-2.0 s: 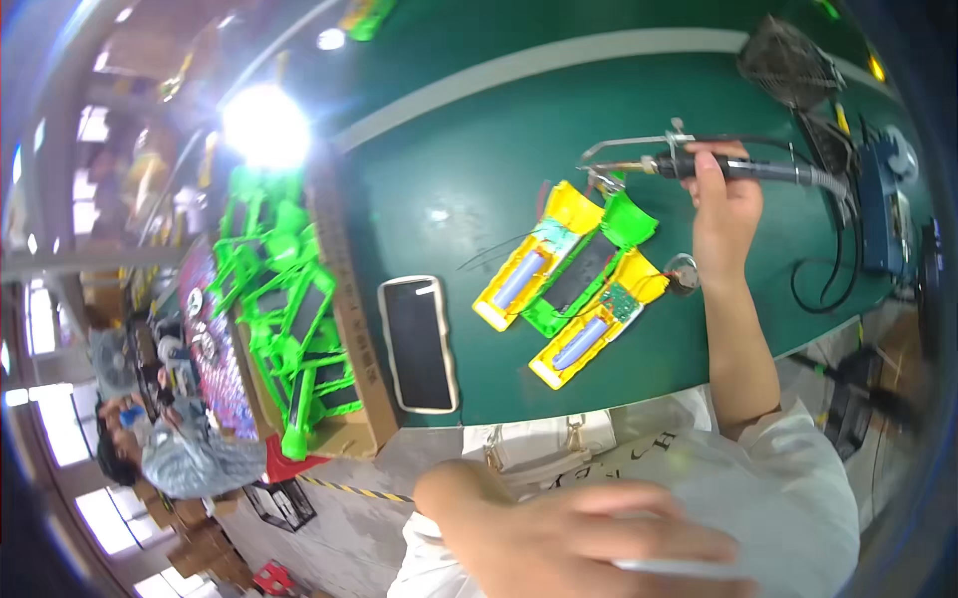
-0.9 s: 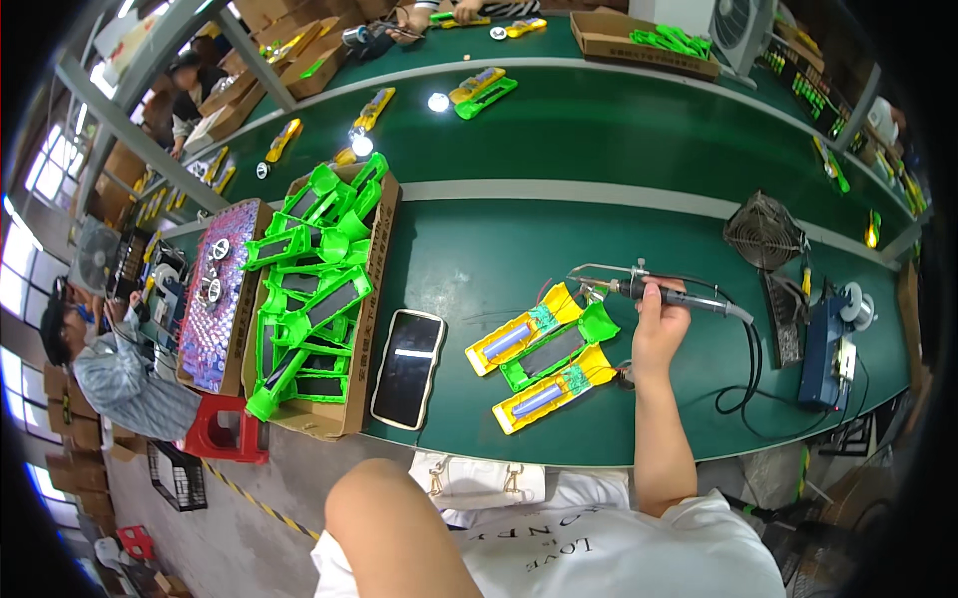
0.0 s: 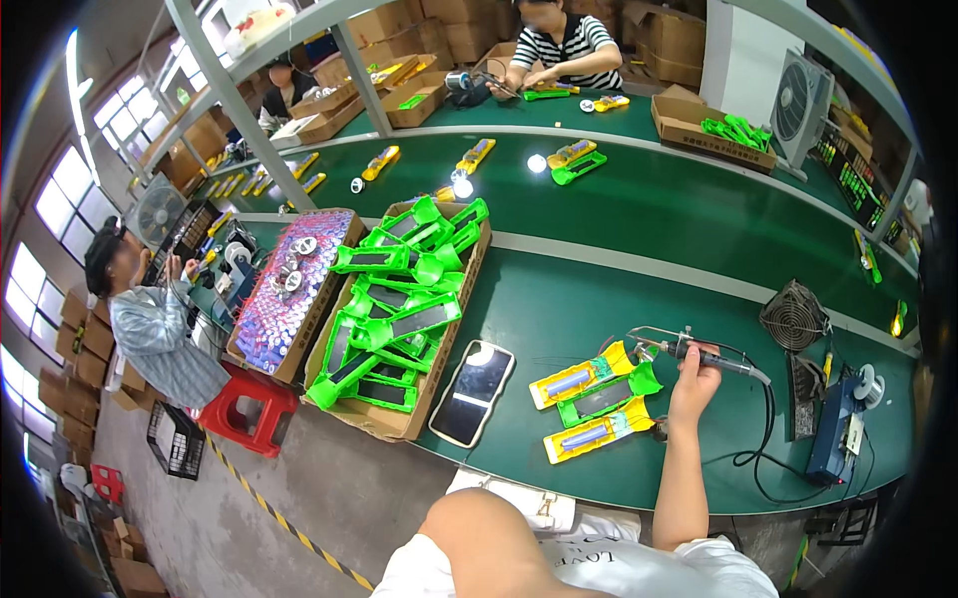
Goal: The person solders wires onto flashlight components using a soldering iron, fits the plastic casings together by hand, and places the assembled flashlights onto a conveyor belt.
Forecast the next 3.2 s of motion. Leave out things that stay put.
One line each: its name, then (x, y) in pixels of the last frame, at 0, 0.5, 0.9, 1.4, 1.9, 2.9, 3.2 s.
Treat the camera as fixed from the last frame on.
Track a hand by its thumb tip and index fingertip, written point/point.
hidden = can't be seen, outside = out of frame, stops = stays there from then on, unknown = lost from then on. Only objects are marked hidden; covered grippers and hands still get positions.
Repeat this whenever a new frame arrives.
soldering iron: (699, 356) (703, 359) (702, 358) (704, 357) (701, 357) (720, 362) (717, 358)
green casing half with solar panel: (416, 320) (416, 320) (416, 320) (416, 320) (416, 320) (491, 350) (541, 320)
right hand: (692, 348)/(689, 343) (698, 350)/(695, 345) (697, 348)/(696, 340) (701, 349)/(699, 341) (698, 349)/(695, 343) (721, 355)/(719, 349) (721, 352)/(718, 347)

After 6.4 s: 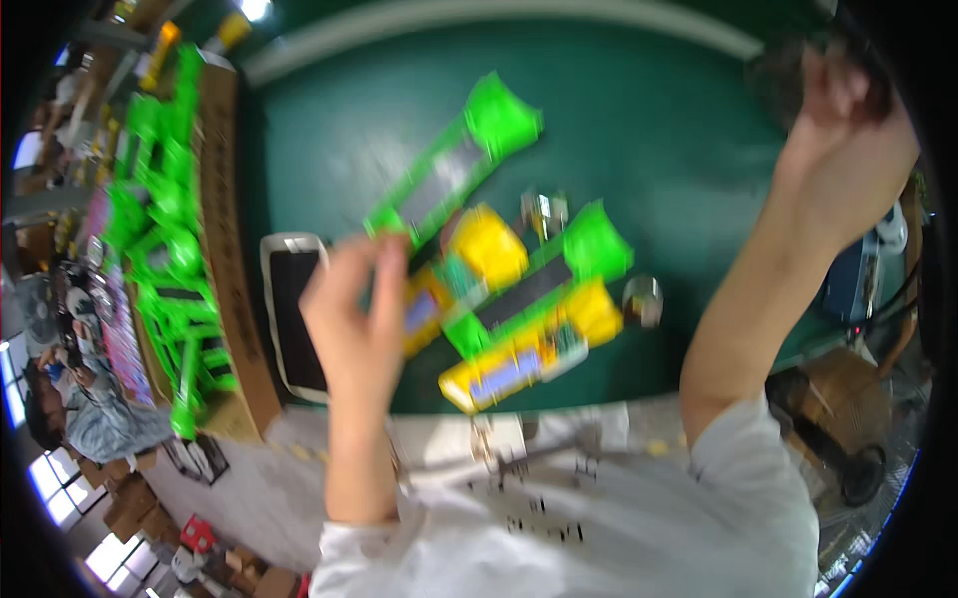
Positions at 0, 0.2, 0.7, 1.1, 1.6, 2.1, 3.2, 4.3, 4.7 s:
soldering iron: (838, 87) (833, 87) (818, 104) (804, 115) (803, 106) (834, 103) (648, 72) (583, 146) (580, 146)
left hand: (408, 254)/(402, 245) (406, 311)/(374, 265) unknown

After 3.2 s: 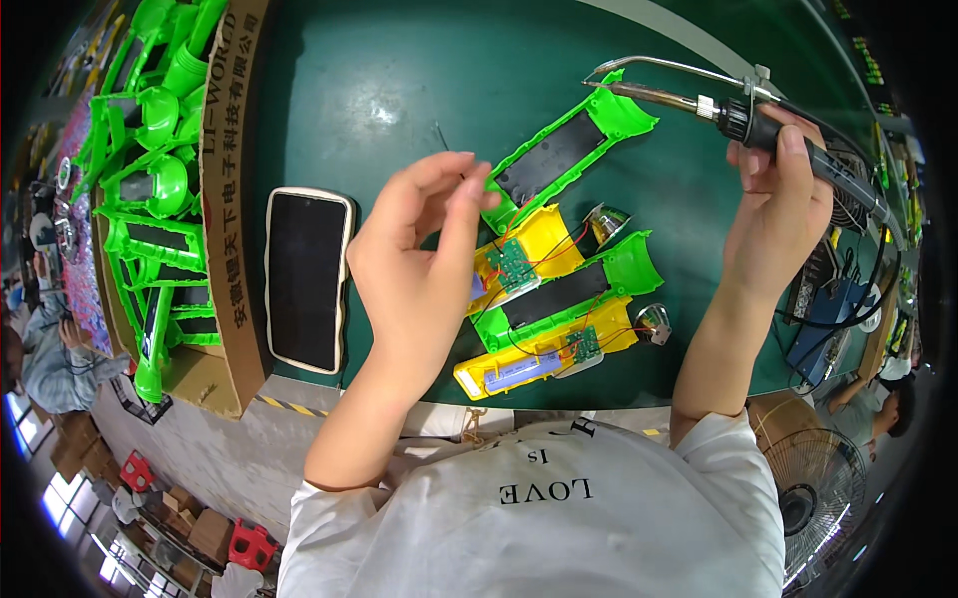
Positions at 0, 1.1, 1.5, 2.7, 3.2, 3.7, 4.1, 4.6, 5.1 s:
soldering iron: (756, 129) (658, 159) (657, 159) (655, 156) (656, 155) (662, 154) (705, 129) (697, 91) (726, 173)
green casing half with solar panel: (561, 152) (561, 152) (561, 152) (561, 152) (561, 152) (561, 152) (561, 152) (572, 143) (523, 176)
left hand: (473, 187)/(462, 160) (484, 199)/(480, 197) (485, 197)/(481, 196) unknown
right hand: (788, 127)/(758, 107) (657, 148)/(649, 139) (656, 152)/(650, 143) (655, 148)/(648, 139) (661, 142)/(647, 134) (668, 141)/(655, 133) (724, 120)/(697, 110) (711, 89)/(689, 88) (750, 171)/(723, 155)

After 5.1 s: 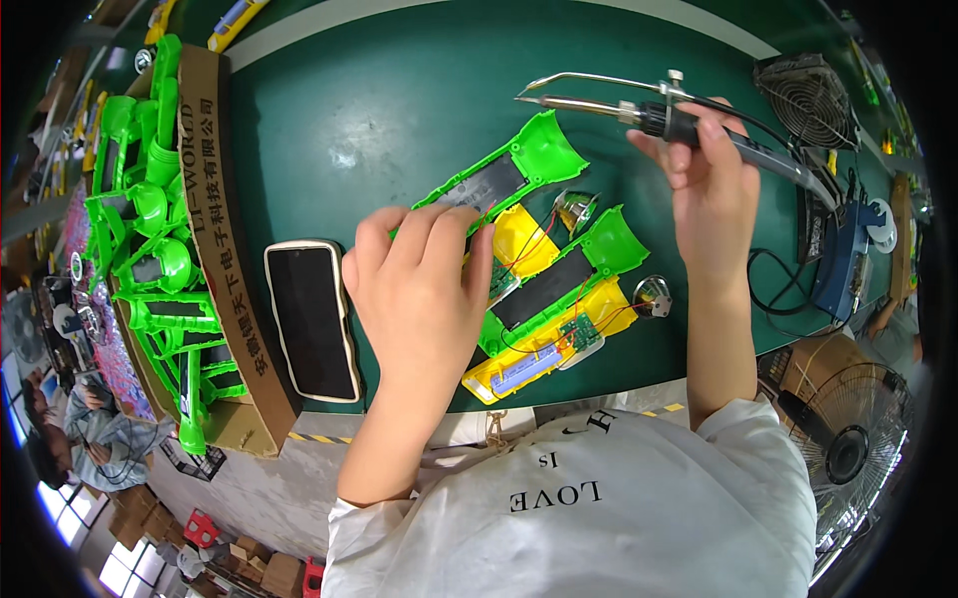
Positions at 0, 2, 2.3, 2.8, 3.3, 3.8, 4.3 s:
soldering iron: (681, 127) (608, 128) (632, 135) (661, 209) (732, 209) (774, 275) (710, 247)
green casing half with solar panel: (486, 184) (463, 202) (458, 204) (462, 202) (452, 208) (542, 204) (545, 199)
left hand: (475, 237)/(465, 216) (470, 244)/(466, 232) (468, 235)/(468, 230) (467, 228)/(461, 225) (477, 246)/(473, 239) (563, 241)/(562, 237) (558, 232)/(550, 235)
right hand: (704, 118)/(674, 109) (609, 113)/(599, 114) (639, 121)/(629, 120) (646, 215)/(659, 188) (707, 201)/(716, 178) (768, 265)/(770, 257) (693, 241)/(699, 236)

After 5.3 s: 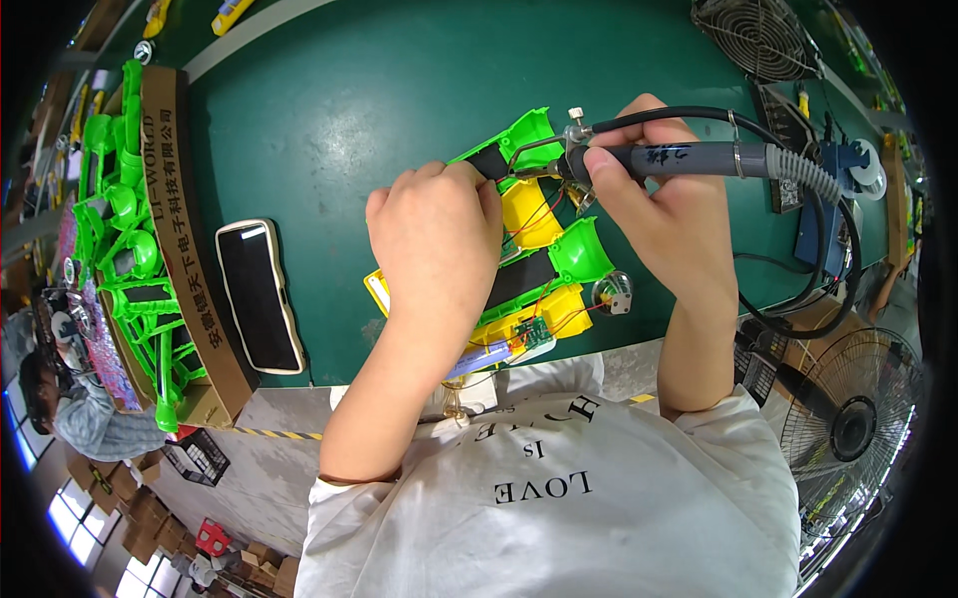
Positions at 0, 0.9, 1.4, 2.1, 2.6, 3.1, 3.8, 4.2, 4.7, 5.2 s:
soldering iron: (621, 161) (611, 140) (609, 137) (712, 108) (667, 67) stops
green casing half with solar panel: (479, 164) (476, 163) (475, 163) (478, 164) (478, 163) (475, 165) (462, 173) (476, 174) (470, 234) (387, 130)
yellow flashlight half with battery: (512, 229) (512, 229) (512, 229) (512, 229) (512, 229) (512, 229) (512, 229) (512, 229) (484, 256) (404, 144)
green casing half with solar panel: (524, 277) (524, 277) (524, 277) (524, 277) (524, 277) (524, 277) (524, 277) (524, 277) (524, 277) (419, 186)
yellow flashlight half with battery: (513, 338) (513, 338) (513, 338) (513, 338) (513, 338) (513, 338) (513, 338) (513, 338) (513, 338) (486, 297)
right hand: (597, 159)/(611, 156) (586, 145)/(596, 142) (581, 141)/(593, 134) (702, 96)/(704, 92) (687, 62)/(668, 71) (671, 55)/(650, 62) (678, 51)/(662, 69) stops

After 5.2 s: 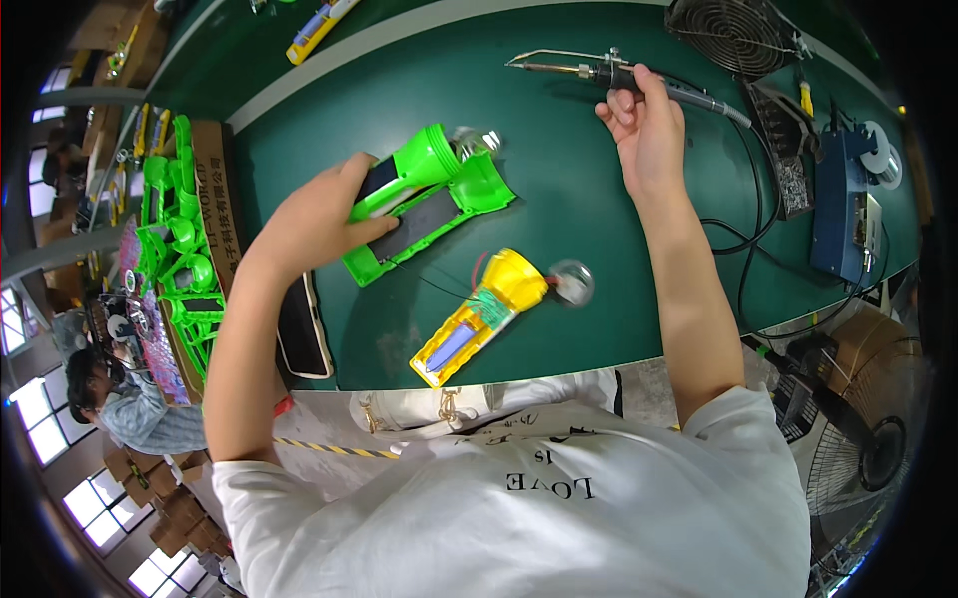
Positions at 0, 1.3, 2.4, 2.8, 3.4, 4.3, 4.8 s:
soldering iron: (632, 79) (628, 110) (628, 76) (632, 74) (631, 82) stops
green casing half with solar panel: (389, 176) outside hidden hidden hidden hidden hidden
yellow flashlight half with battery: (395, 190) outside hidden hidden hidden hidden hidden
yellow flashlight half with lit lamp: (322, 25) (322, 25) (295, 158) (289, 190) (302, 173) (320, 162) hidden
left hand: (390, 229)/(376, 180) outside (322, 201)/(305, 160) (439, 280)/(431, 267) (307, 163)/(313, 152) (331, 180)/(302, 154) (380, 97)/(357, 97)
right hand: (640, 67)/(634, 83) (626, 97)/(615, 99) (635, 65)/(628, 77) (641, 68)/(638, 93) stops

